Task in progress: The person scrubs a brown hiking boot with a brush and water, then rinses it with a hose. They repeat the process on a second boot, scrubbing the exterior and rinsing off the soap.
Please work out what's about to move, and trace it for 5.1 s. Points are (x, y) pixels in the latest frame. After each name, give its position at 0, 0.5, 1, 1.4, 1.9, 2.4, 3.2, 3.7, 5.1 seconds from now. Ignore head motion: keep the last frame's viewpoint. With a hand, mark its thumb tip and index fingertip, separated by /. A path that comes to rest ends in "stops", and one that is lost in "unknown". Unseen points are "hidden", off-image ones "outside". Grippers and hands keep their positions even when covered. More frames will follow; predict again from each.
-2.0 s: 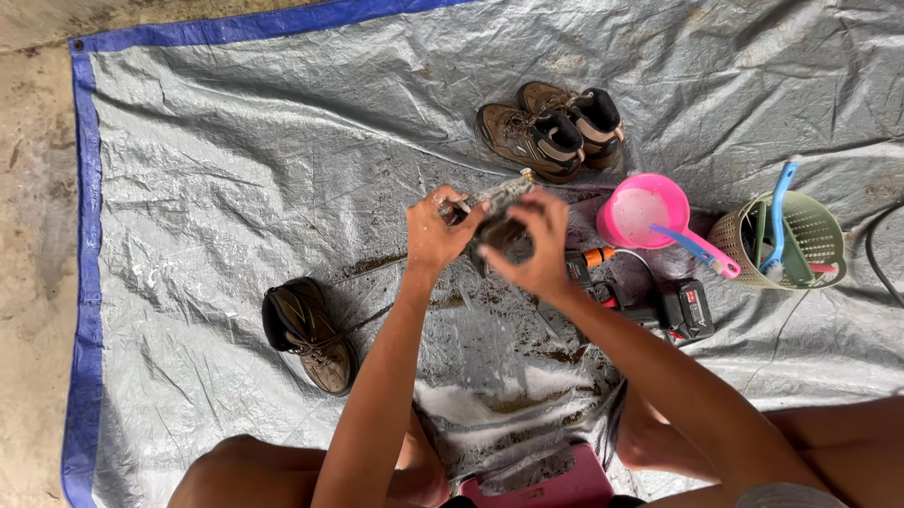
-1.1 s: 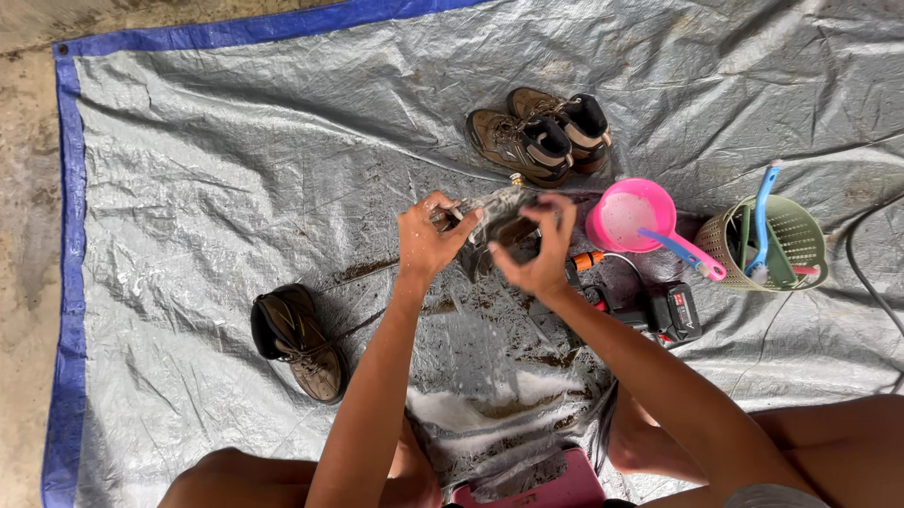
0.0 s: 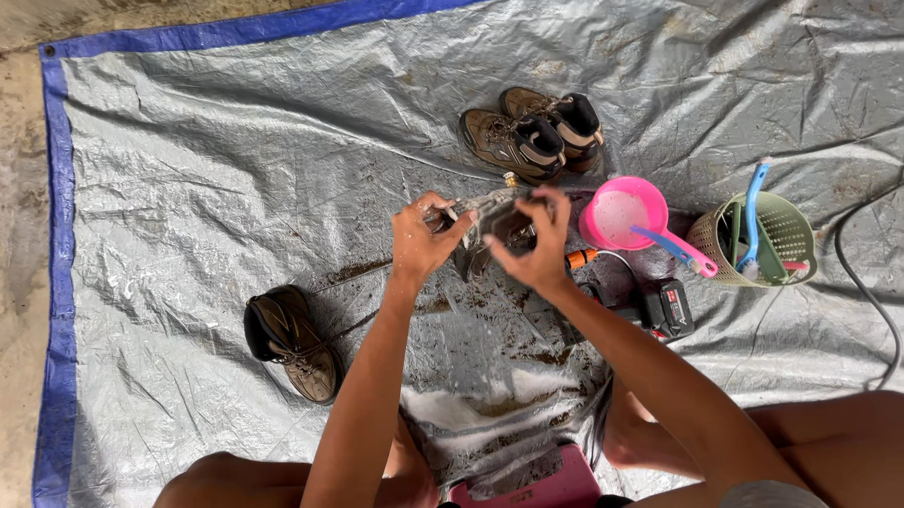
soapy brown hiking boot: (476, 226) (468, 230) (463, 234) (460, 241) (464, 242) (468, 242) (481, 248) (476, 242) (474, 244)
dark scrub brush: (510, 224) (495, 226) (479, 240) (476, 231) (501, 214) (496, 225) (486, 208) (504, 216) (480, 202)
left hand: (468, 211)/(446, 206) (477, 215)/(476, 202) (460, 203)/(463, 202) (448, 206)/(458, 202) (465, 216)/(458, 196) (479, 228)/(461, 185) (489, 225)/(473, 188) (483, 224)/(467, 184) (482, 221)/(461, 182)
right hand: (489, 233)/(515, 211) (469, 245)/(488, 210) (464, 271)/(464, 229) (459, 259)/(464, 217) (483, 223)/(497, 197) (495, 210)/(499, 216) (492, 203)/(496, 189) (507, 202)/(496, 182) (485, 208)/(467, 186)

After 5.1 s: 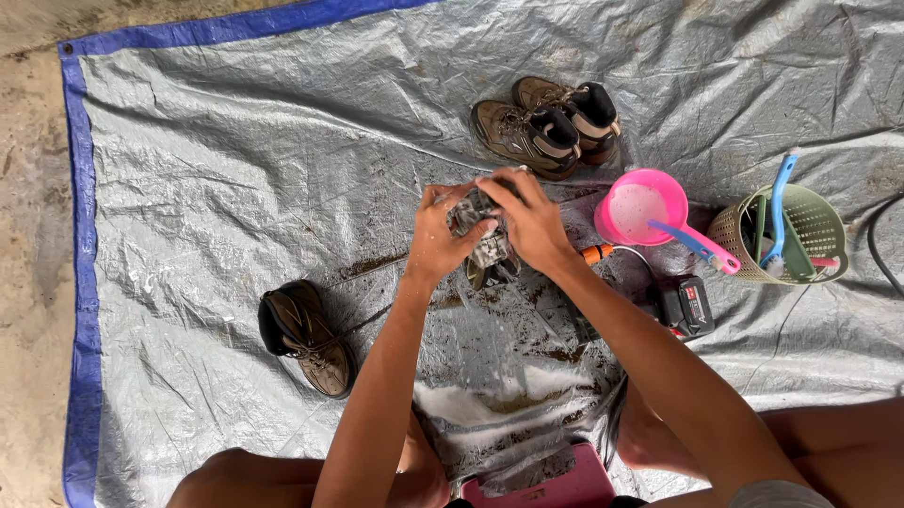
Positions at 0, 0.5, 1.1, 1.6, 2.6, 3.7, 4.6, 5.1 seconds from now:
right hand: (496, 203)/(478, 181) (509, 201)/(487, 181) (506, 201)/(496, 171) (500, 204)/(489, 171) (508, 211)/(498, 179) (507, 203)/(485, 178) stops

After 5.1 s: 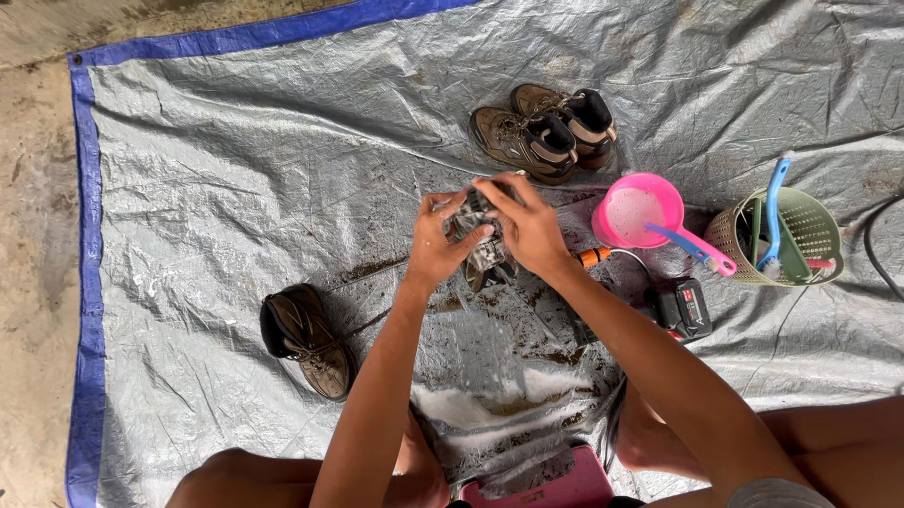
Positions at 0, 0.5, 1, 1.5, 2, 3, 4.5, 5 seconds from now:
dark scrub brush: (496, 196) (492, 205) (500, 214) (498, 216) (499, 217) (495, 223) (499, 201) (492, 200)
left hand: (490, 223)/(465, 186) (475, 220)/(455, 182) (476, 220)/(456, 180) (470, 218)/(455, 179) (466, 216)/(453, 179) (459, 214)/(452, 178) (479, 220)/(469, 183) (486, 220)/(475, 187)
right hand: (490, 213)/(478, 184) (489, 215)/(477, 186) (498, 223)/(489, 192) (499, 225)/(488, 196) (499, 222)/(486, 196) (491, 235)/(472, 216) (498, 213)/(482, 187) (493, 213)/(468, 196)

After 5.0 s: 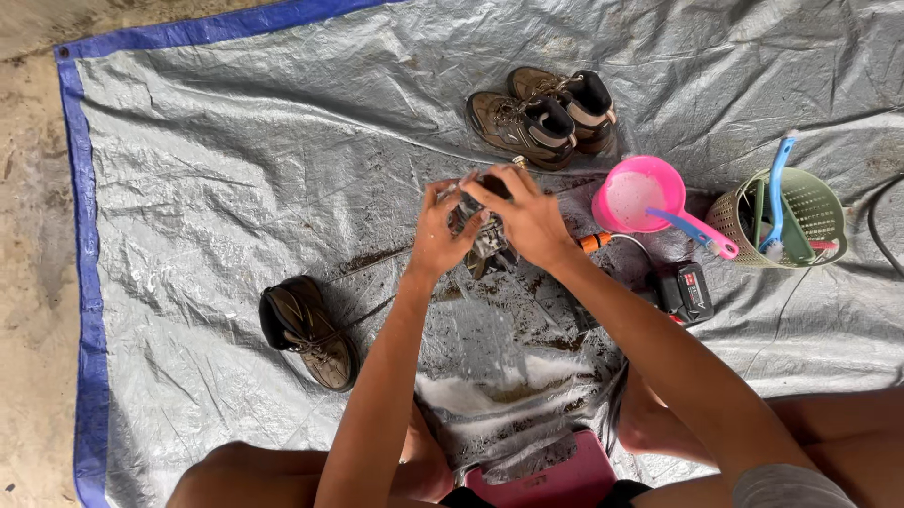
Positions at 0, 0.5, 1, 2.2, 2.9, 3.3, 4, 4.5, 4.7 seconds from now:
dark scrub brush: (489, 186) (501, 184) (509, 188) (507, 186) (494, 186) (495, 182) (495, 193) stops
left hand: (484, 207)/(471, 173) (481, 208)/(468, 172) (476, 209)/(464, 170) (474, 208)/(462, 170) (482, 209)/(469, 172) (478, 210)/(463, 174) (477, 211)/(461, 176) (465, 210)/(452, 172) (469, 207)/(455, 169)
right hand: (490, 199)/(464, 183) (506, 194)/(482, 178) (505, 201)/(494, 173) (499, 201)/(499, 160) (507, 192)/(484, 167) (495, 194)/(481, 164) (495, 208)/(485, 177) (507, 209)/(492, 177) (503, 205)/(489, 172)

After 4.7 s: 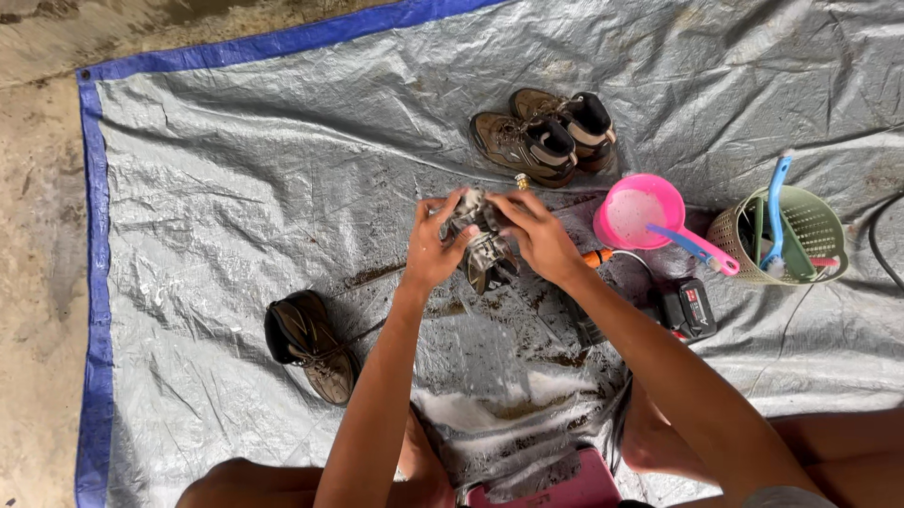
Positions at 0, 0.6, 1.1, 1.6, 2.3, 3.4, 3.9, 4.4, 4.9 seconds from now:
soapy brown hiking boot: (483, 243) (479, 226) (475, 227) (477, 238) (480, 238) (476, 223) (482, 220) stops
dark scrub brush: (503, 213) (510, 184) (503, 202) (501, 212) (499, 207) (511, 213) (513, 199) (503, 205) (500, 203)
left hand: (473, 223)/(459, 187) (496, 226)/(457, 208) (473, 236)/(454, 218) (496, 253)/(457, 226) (498, 263)/(467, 216) (492, 245)/(462, 195) (497, 245)/(468, 198) (497, 250)/(468, 200) (499, 258)/(466, 205)
right hand: (506, 221)/(492, 189) (506, 201)/(507, 160) (499, 210)/(496, 176) (497, 222)/(489, 188) (495, 219)/(486, 185) (515, 221)/(502, 191) (513, 210)/(496, 184) (503, 218)/(481, 195) (499, 217)/(479, 192)

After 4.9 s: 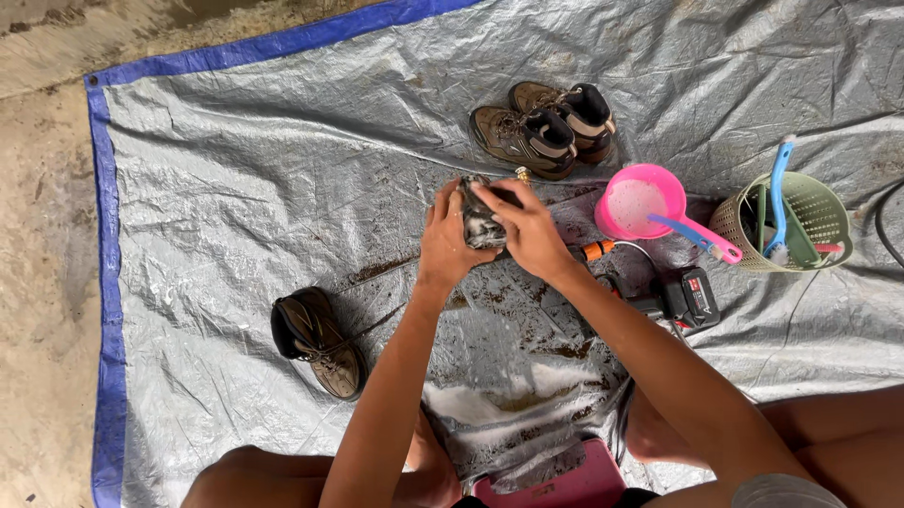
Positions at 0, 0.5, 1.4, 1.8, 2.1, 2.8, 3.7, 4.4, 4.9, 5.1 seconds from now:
left hand: (498, 251)/(464, 199) (501, 252)/(469, 202) (498, 259)/(467, 204) (495, 263)/(468, 217) (497, 266)/(468, 217) (493, 260)/(464, 215) (498, 256)/(470, 212) (498, 260)/(472, 213) (501, 259)/(481, 215) (502, 259)/(483, 214)
right hand: (497, 210)/(476, 185) (496, 208)/(474, 183) (509, 196)/(494, 166) (508, 199)/(494, 169) (488, 197)/(465, 170) (510, 202)/(497, 172) (511, 200)/(501, 170) (515, 200)/(503, 169) (524, 195)/(509, 162) (515, 189)/(498, 158)

